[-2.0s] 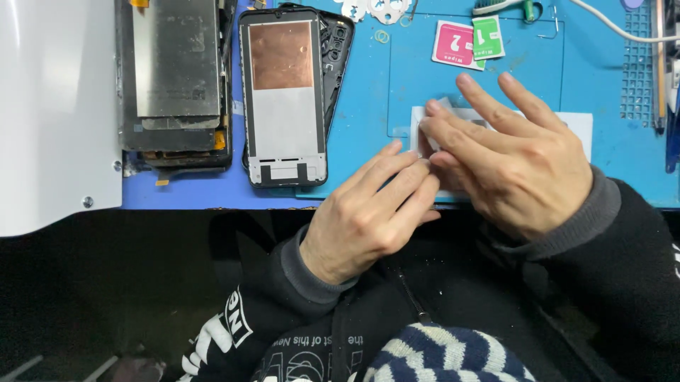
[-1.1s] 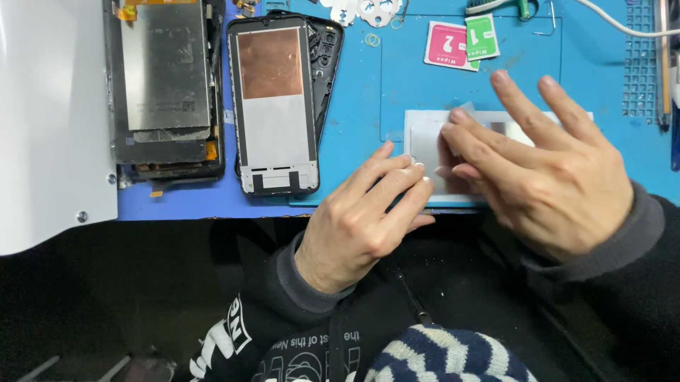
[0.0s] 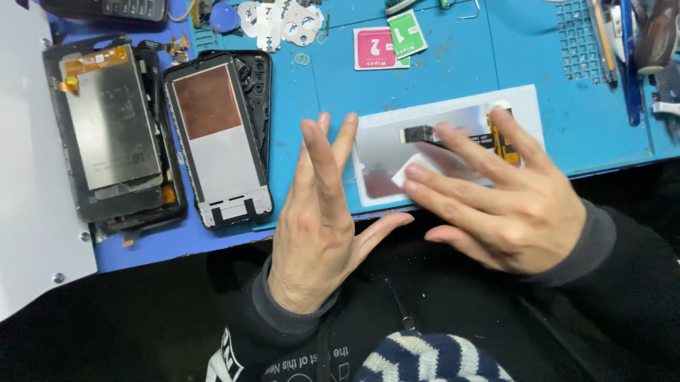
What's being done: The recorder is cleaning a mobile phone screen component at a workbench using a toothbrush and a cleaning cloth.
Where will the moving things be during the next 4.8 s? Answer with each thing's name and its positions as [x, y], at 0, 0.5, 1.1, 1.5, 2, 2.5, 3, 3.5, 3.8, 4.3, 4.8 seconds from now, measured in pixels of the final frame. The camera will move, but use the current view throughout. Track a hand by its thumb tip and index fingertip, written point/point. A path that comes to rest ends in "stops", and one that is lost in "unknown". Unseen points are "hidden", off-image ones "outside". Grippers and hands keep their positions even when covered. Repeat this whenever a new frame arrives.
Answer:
small white cleaning wipe: [412, 173] [428, 174] [458, 176] [430, 149] [485, 151] [547, 205] [527, 219] [501, 192] [491, 171] [490, 170] [504, 121]
phone screen with flex cable on white backing: [444, 150] [444, 150] [444, 150] [444, 150] [444, 150] [444, 150] [455, 126] [454, 138] [449, 130] [445, 135] [441, 136]
left hand: [409, 219]/[308, 123] [421, 196]/[362, 96] [406, 189]/[365, 101] [412, 182]/[407, 98] [414, 171]/[420, 74] [413, 179]/[418, 96] [484, 197]/[519, 131] [422, 169]/[429, 111] [421, 166]/[408, 85] [427, 187]/[404, 80] [425, 188]/[405, 75]
right hand: [433, 237]/[404, 191] [443, 239]/[429, 175] [468, 231]/[450, 189] [437, 209]/[438, 154] [455, 206]/[487, 150] [560, 219]/[556, 189] [545, 216]/[547, 199] [515, 187]/[521, 173] [506, 172]/[499, 154] [498, 163]/[491, 153] [535, 128]/[527, 115]

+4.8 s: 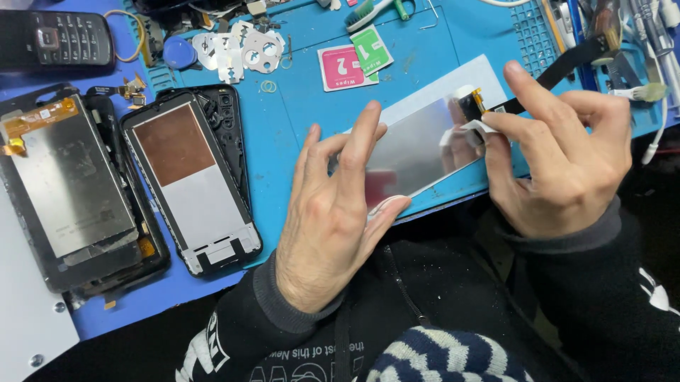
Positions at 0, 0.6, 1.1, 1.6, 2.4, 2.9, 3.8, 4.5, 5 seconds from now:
small white cleaning wipe: [475, 128] [463, 122] [447, 96] [463, 79] [452, 82] [443, 93] [387, 144] [408, 158] [373, 172]
phone screen with flex cable on white backing: [414, 150] [411, 149] [411, 154] [409, 150] [407, 152] [406, 153] [409, 149] [411, 151] [406, 162]
left hand: [406, 207]/[371, 103] [406, 209]/[360, 103] [405, 211]/[361, 105] [407, 210]/[356, 103] [408, 208]/[352, 100] [404, 207]/[344, 101] [398, 205]/[329, 96] [411, 209]/[333, 95] [379, 220]/[298, 135]
right hand: [505, 131]/[497, 122] [448, 164]/[468, 130] [446, 152]/[460, 105] [456, 141]/[467, 99] [454, 131]/[458, 93] [445, 146]/[444, 108] [390, 200]/[381, 153] [421, 216]/[404, 178] [370, 232]/[359, 164]

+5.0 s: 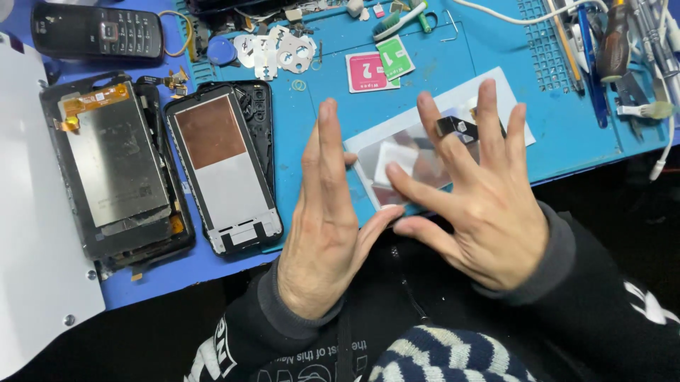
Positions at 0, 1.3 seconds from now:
small white cleaning wipe: [394, 164] [604, 27]
phone screen with flex cable on white backing: [427, 154] [468, 151]
left hand: [397, 211]/[335, 117] [400, 207]/[406, 167]
right hand: [388, 221]/[382, 157] [618, 56]/[617, 35]

